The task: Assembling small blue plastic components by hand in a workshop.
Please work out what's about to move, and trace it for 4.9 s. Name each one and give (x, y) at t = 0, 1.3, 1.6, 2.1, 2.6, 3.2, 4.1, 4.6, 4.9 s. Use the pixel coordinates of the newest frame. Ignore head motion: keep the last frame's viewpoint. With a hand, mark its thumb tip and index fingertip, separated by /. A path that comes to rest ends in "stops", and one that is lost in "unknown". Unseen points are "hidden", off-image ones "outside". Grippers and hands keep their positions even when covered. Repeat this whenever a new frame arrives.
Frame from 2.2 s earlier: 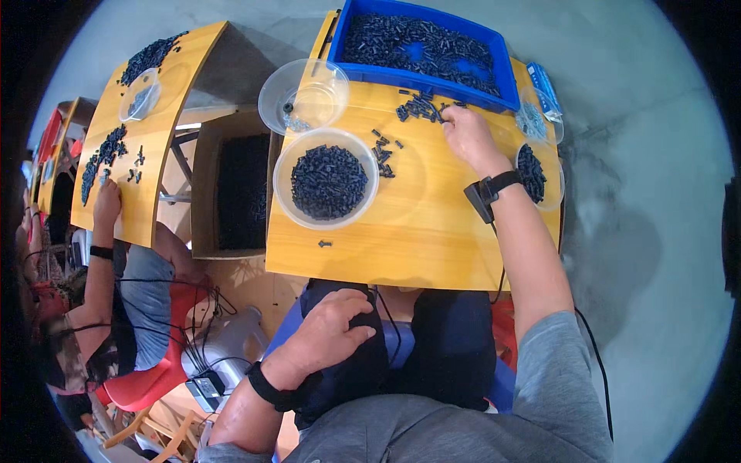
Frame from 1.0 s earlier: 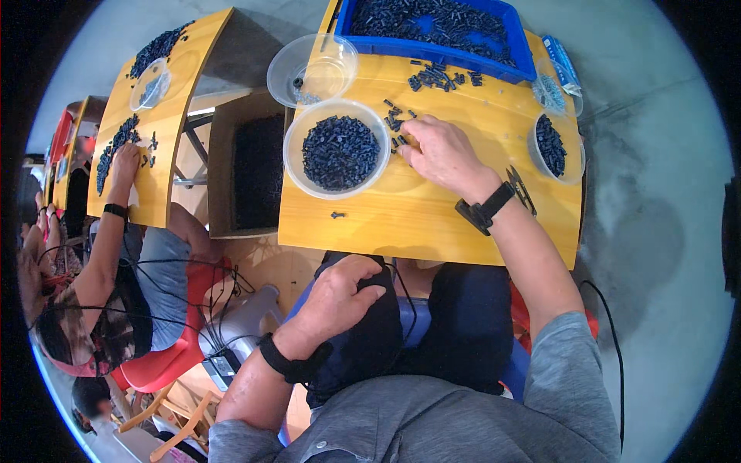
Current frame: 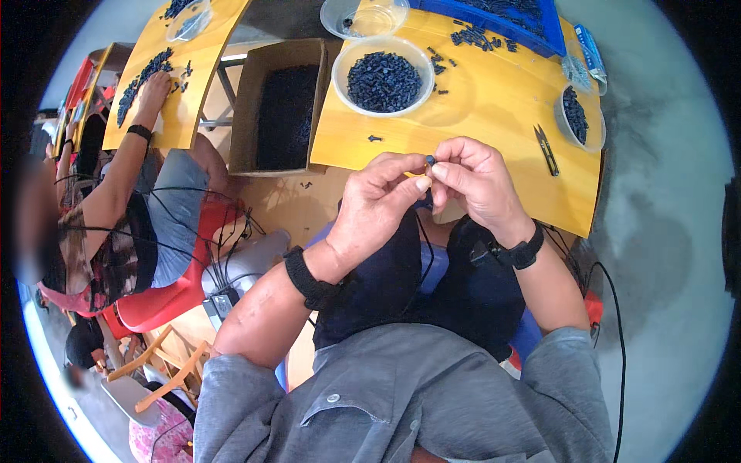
dark blue plastic sleeve: (430, 161) hidden hidden (421, 195) (419, 189) (431, 186) stops
tiny light blue insert: hidden hidden hidden hidden hidden (444, 174) (430, 184) stops
left hand: (420, 182)/(426, 164) (410, 188)/(416, 191) (413, 202)/(417, 204) (416, 201)/(419, 202) (416, 195)/(420, 192) (425, 192)/(431, 189) (424, 192)/(428, 195) (427, 194)/(433, 198) (425, 192)/(432, 190)
right hand: (439, 164)/(434, 163) (427, 191)/(429, 190) (513, 115)/(512, 113) (530, 99)/(529, 100) (508, 97)/(508, 99) (454, 174)/(447, 176) (441, 184)/(437, 187) stops

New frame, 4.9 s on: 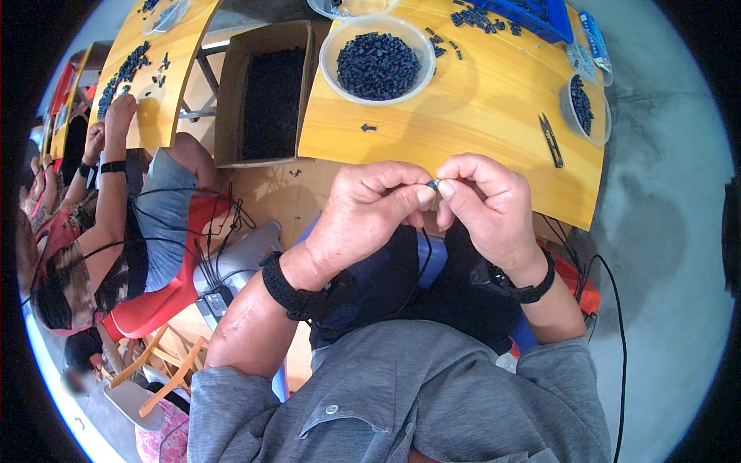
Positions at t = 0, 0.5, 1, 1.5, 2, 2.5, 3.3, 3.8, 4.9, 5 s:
dark blue plastic sleeve: (432, 185) (431, 194) (435, 187) (442, 193) (441, 194) (439, 199) (437, 207) (436, 183) stops
dark blue plastic pin: hidden hidden hidden hidden hidden hidden (458, 53) hidden (447, 176) (447, 177)
left hand: (428, 192)/(435, 188) (429, 202)/(433, 202) (434, 193)/(442, 198) (442, 200)/(449, 206) (439, 199)/(447, 205) (431, 200)/(437, 206) (431, 214)/(438, 211) (429, 192)/(437, 186) stops
right hand: (446, 185)/(440, 183) (452, 200)/(453, 192) (451, 190)/(448, 185) (458, 197)/(457, 193) (453, 198)/(456, 196) (448, 203)/(447, 194) (460, 59)/(466, 60) (479, 62)/(480, 61) (456, 180)/(450, 169) (455, 180)/(449, 169)

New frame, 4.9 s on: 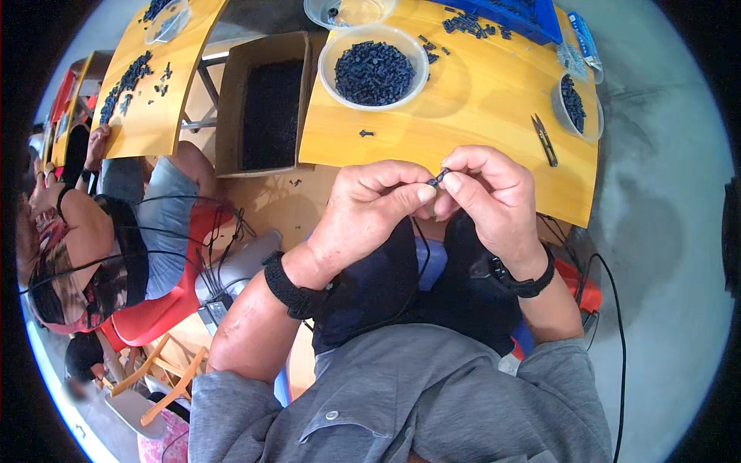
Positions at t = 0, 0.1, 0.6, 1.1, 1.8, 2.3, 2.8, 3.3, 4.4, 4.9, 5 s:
dark blue plastic sleeve: (432, 182) (431, 182) (433, 186) (433, 190) (447, 204) (449, 203) (441, 200) hidden (434, 193) stops
dark blue plastic pin: (442, 175) (442, 175) (438, 179) (437, 186) (452, 205) (454, 200) hidden hidden hidden hidden hidden
left hand: (430, 191)/(437, 186) (428, 191)/(435, 185) (430, 193)/(437, 192) (431, 197)/(440, 199) (443, 209)/(450, 215) (442, 214)/(449, 209) (436, 210)/(446, 205) (427, 196)/(429, 197) (432, 205)/(440, 204) (428, 202)/(438, 197) (429, 200)/(435, 198)
right hand: (450, 178)/(444, 167) (450, 178)/(444, 168) (447, 182)/(444, 176) (444, 189)/(444, 184) (461, 208)/(456, 200) (468, 176)/(439, 234) (455, 174)/(441, 231) (442, 185)/(438, 191) (446, 168)/(435, 223) (442, 166)/(440, 221) (439, 167)/(440, 222)

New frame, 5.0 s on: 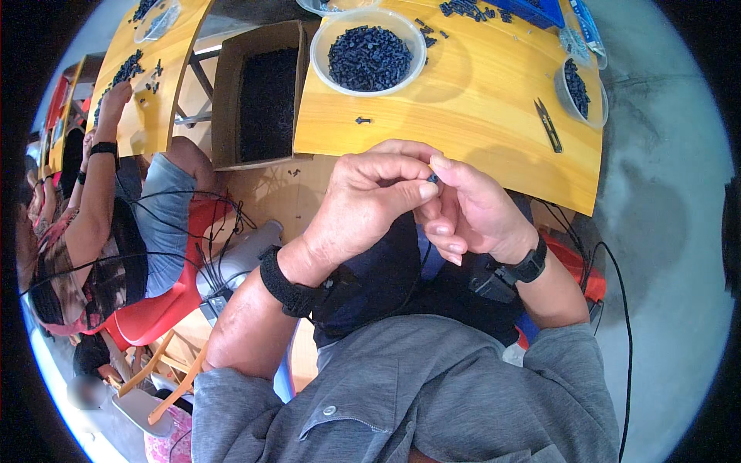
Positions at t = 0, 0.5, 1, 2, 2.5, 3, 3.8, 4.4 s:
dark blue plastic sleeve: hidden hidden hidden hidden hidden hidden (441, 138) (420, 199)
left hand: (429, 188)/(436, 186) (422, 190)/(436, 179) (407, 184)/(422, 173) (408, 206)/(403, 180) (403, 206)/(400, 183) (402, 206)/(399, 183) (421, 168)/(424, 141) (417, 206)/(421, 204)
right hand: (440, 152)/(442, 211) (427, 157)/(436, 208) (419, 158)/(416, 198) (483, 21)/(480, 19) (447, 11)/(448, 11) (457, 10)/(460, 13) (461, 128)/(447, 130) (439, 150)/(438, 154)

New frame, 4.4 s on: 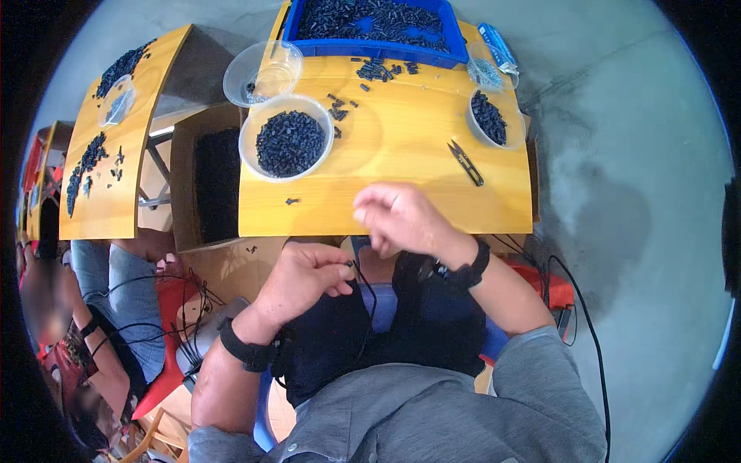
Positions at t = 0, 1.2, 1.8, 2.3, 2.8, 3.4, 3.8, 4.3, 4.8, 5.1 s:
dark blue plastic sleeve: (350, 263) (341, 235) (344, 235) (340, 238) (338, 235) (346, 242) (352, 246) (343, 237) stops
dark blue plastic pin: hidden hidden hidden hidden hidden hidden hidden (364, 101) (361, 204) (347, 229)
left hand: (348, 269)/(352, 267) (337, 243)/(343, 236) (342, 243)/(347, 234) (345, 244)/(349, 239) (339, 242)/(344, 235) (340, 248)/(348, 246) (347, 254)/(353, 252) (339, 245)/(344, 240) (336, 242)/(342, 233) (337, 242)/(345, 234)
right hand: (360, 216)/(360, 220) (396, 128)/(393, 130) (357, 231)/(347, 233) (351, 236)/(342, 234) (350, 235)/(348, 235) (351, 249)/(344, 243) (382, 122)/(384, 124) (368, 103)/(368, 102) (368, 201)/(363, 203) (355, 220)/(349, 224)

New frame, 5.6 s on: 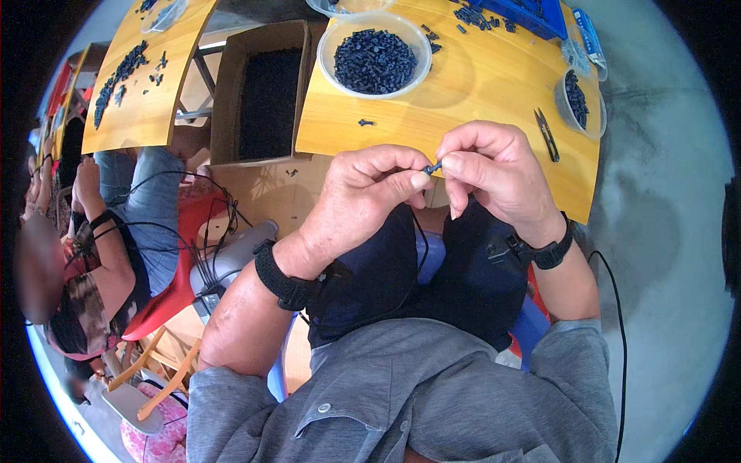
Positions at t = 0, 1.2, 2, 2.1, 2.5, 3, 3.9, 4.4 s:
dark blue plastic pin: (438, 166) (426, 176) (428, 162) (431, 162) (434, 165) hidden hidden hidden
right hand: (449, 157)/(441, 163) (430, 156)/(431, 171) (435, 146)/(429, 162) (439, 143)/(434, 163) (444, 135)/(431, 198) (428, 159)/(427, 212) (538, 102)/(539, 130) (547, 61)/(549, 67)

